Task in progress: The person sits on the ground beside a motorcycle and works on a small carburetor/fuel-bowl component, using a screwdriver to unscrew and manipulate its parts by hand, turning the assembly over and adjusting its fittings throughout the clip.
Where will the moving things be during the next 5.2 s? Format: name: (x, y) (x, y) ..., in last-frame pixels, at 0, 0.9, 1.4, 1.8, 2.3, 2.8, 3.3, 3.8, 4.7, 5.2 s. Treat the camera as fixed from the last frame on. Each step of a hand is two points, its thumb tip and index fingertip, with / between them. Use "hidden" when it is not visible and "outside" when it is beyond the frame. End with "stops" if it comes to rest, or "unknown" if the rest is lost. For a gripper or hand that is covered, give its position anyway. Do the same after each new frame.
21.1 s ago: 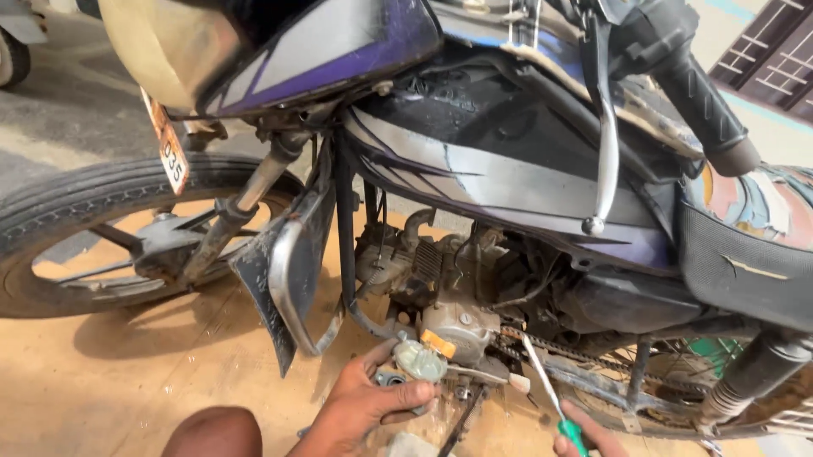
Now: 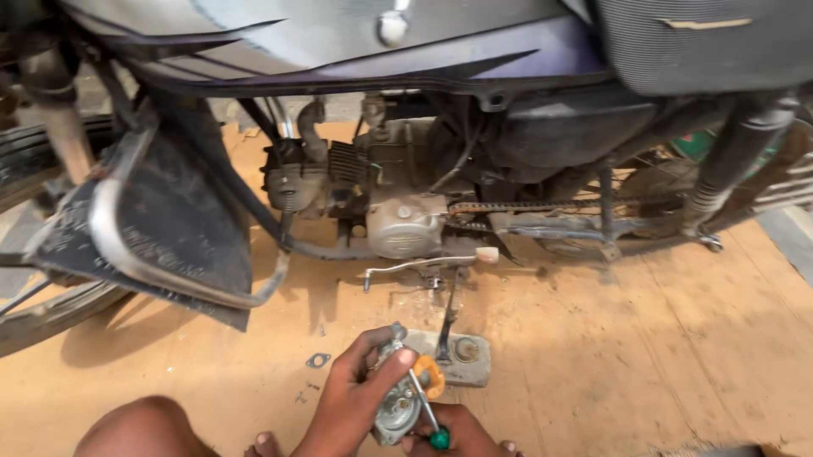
metal carburetor with orange fitting: (399, 391) (393, 388) (394, 388) (396, 383) (388, 378) (390, 380) (393, 376) stops
green-handled screwdriver: (431, 418) (433, 402) (429, 404) (428, 409) (434, 400) (436, 408) (442, 410) (444, 403) stops
left hand: (399, 352)/(395, 336) (406, 352)/(402, 339) (407, 356)/(405, 341) (408, 359)/(404, 333) (402, 352)/(399, 325) (408, 356)/(404, 331) (409, 354)/(401, 324) (409, 351)/(401, 321) (408, 349)/(404, 319) (407, 350)/(406, 328)
right hand: (400, 443)/(394, 437) (413, 432)/(412, 431) (417, 431)/(415, 430) (418, 432)/(419, 422) (411, 423)/(400, 402) (420, 427)/(414, 418) (431, 426)/(426, 423) (436, 425)/(433, 417) (437, 421)/(436, 411) (440, 418)/(435, 400)

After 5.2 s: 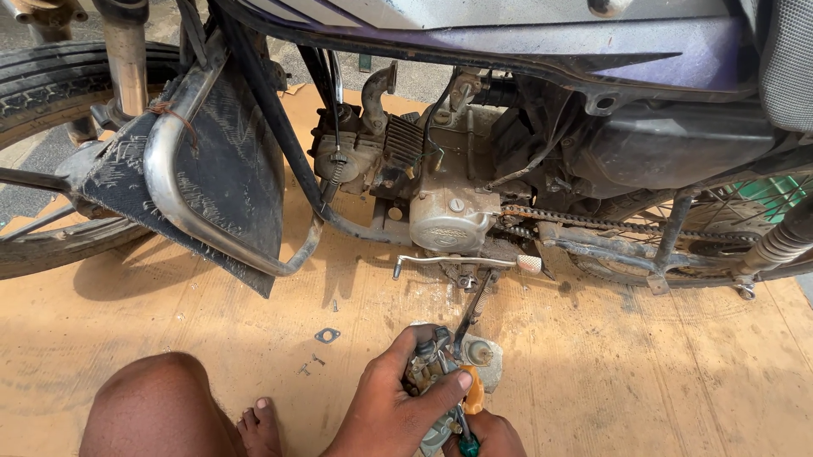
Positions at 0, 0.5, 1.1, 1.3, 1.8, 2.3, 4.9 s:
metal carburetor with orange fitting: (436, 390) (435, 393) (429, 384) (427, 383) (413, 368) (421, 376) (428, 385)
green-handled screwdriver: (461, 420) (458, 425) (449, 416) (456, 416) (452, 401) (451, 395) hidden
left hand: (461, 372)/(454, 345) (458, 379)/(455, 346) (452, 367)/(442, 344) (450, 357)/(439, 341) (428, 339)/(424, 327) (436, 341)/(430, 329) (447, 363)/(439, 337)
right hand: (452, 437)/(447, 417) (456, 442)/(453, 419) (448, 441)/(443, 426) (442, 433)/(442, 418) (444, 429)/(452, 399) (443, 415)/(466, 388) unknown

